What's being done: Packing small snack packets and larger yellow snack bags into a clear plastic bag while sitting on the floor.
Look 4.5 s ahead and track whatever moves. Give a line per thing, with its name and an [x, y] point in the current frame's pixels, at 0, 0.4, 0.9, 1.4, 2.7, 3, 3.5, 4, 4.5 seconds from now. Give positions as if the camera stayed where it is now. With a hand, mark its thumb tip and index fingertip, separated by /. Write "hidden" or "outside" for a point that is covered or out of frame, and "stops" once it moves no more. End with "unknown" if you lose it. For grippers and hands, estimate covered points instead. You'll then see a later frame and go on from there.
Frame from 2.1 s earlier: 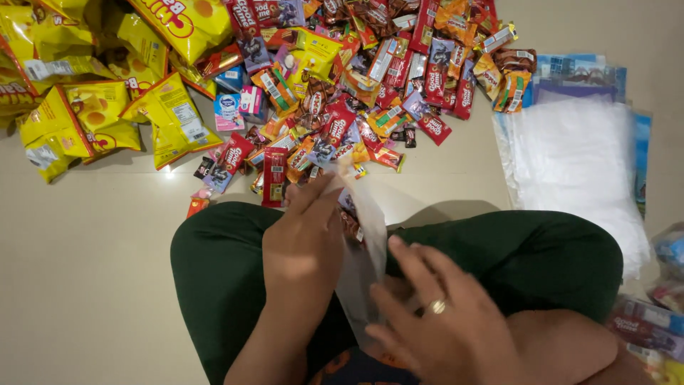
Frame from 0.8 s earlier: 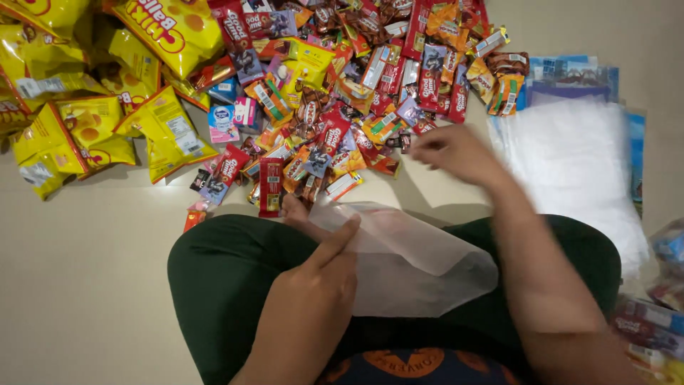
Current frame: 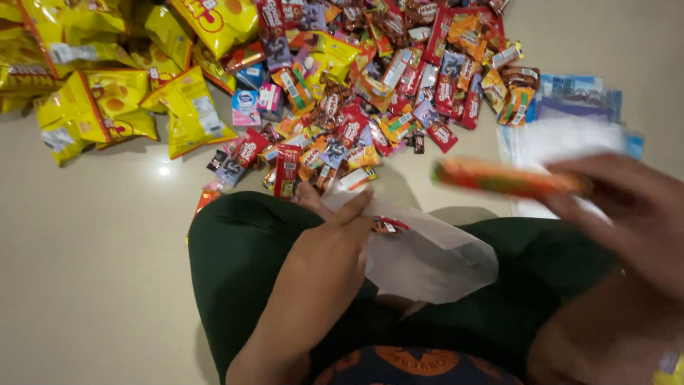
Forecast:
clear plastic bag: [422, 255] [401, 247] [419, 253] [416, 246] [358, 154] [323, 127] [340, 129] [375, 136] [461, 244]
long orange snack packet: [508, 179] [385, 225] hidden hidden hidden hidden hidden hidden hidden
left hand: [360, 241]/[371, 201] [351, 237]/[370, 203] [343, 287]/[388, 225] [379, 250]/[383, 212] outside outside [275, 8]/outside [447, 79]/[474, 79] [461, 275]/[455, 248]
right hand: [557, 207]/[551, 170] [438, 251]/[421, 229] [481, 257]/[458, 219] [464, 230]/[455, 189] [495, 209]/[466, 184] [469, 192]/[427, 170] [424, 180]/[406, 174] [392, 182]/[396, 156] [488, 216]/[500, 167]

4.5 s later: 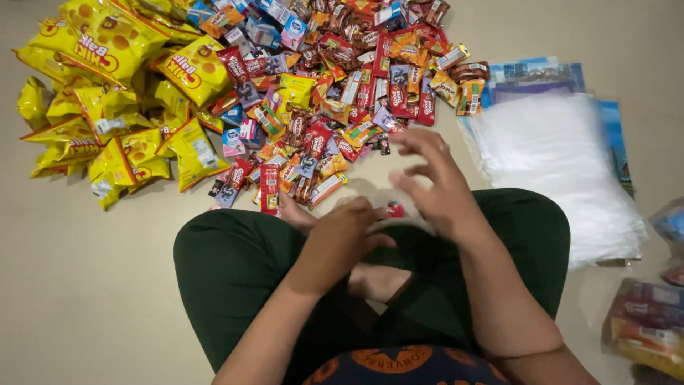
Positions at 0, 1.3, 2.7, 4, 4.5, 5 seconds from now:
clear plastic bag: [390, 214] [343, 215] [340, 221] [343, 225] [336, 220] [317, 193]
yellow snack bag: [192, 153] [192, 153] [192, 153] [199, 154] [183, 143] [359, 221]
left hand: [392, 240]/[388, 219] [290, 203]/[301, 182] [310, 246]/[313, 185] [196, 155]/[194, 174] [201, 160]/[153, 144] [302, 209]/[305, 173]
right hand: [390, 179]/[393, 139] [371, 154]/[373, 145] [355, 222]/[340, 187] [374, 240]/[360, 196] [377, 224]/[359, 181] [360, 253]/[368, 201]

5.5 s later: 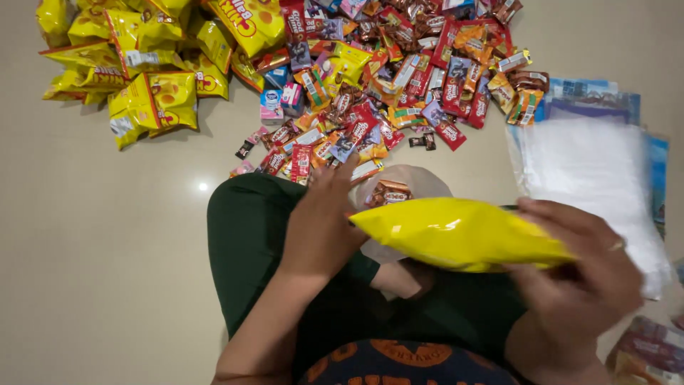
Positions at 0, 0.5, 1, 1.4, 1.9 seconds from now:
clear plastic bag: [401, 195] [399, 220] [409, 217] [407, 145] outside
yellow snack bag: [460, 233] [402, 211] [392, 213] [408, 167] outside
left hand: [372, 223]/[355, 157] [359, 190]/[363, 186] [347, 191]/[356, 183] [277, 115]/[274, 133] [429, 227]/[422, 234]
right hand: [496, 244]/[529, 216] [398, 243]/[416, 186] [437, 253]/[450, 196] [449, 171]/[454, 185] outside

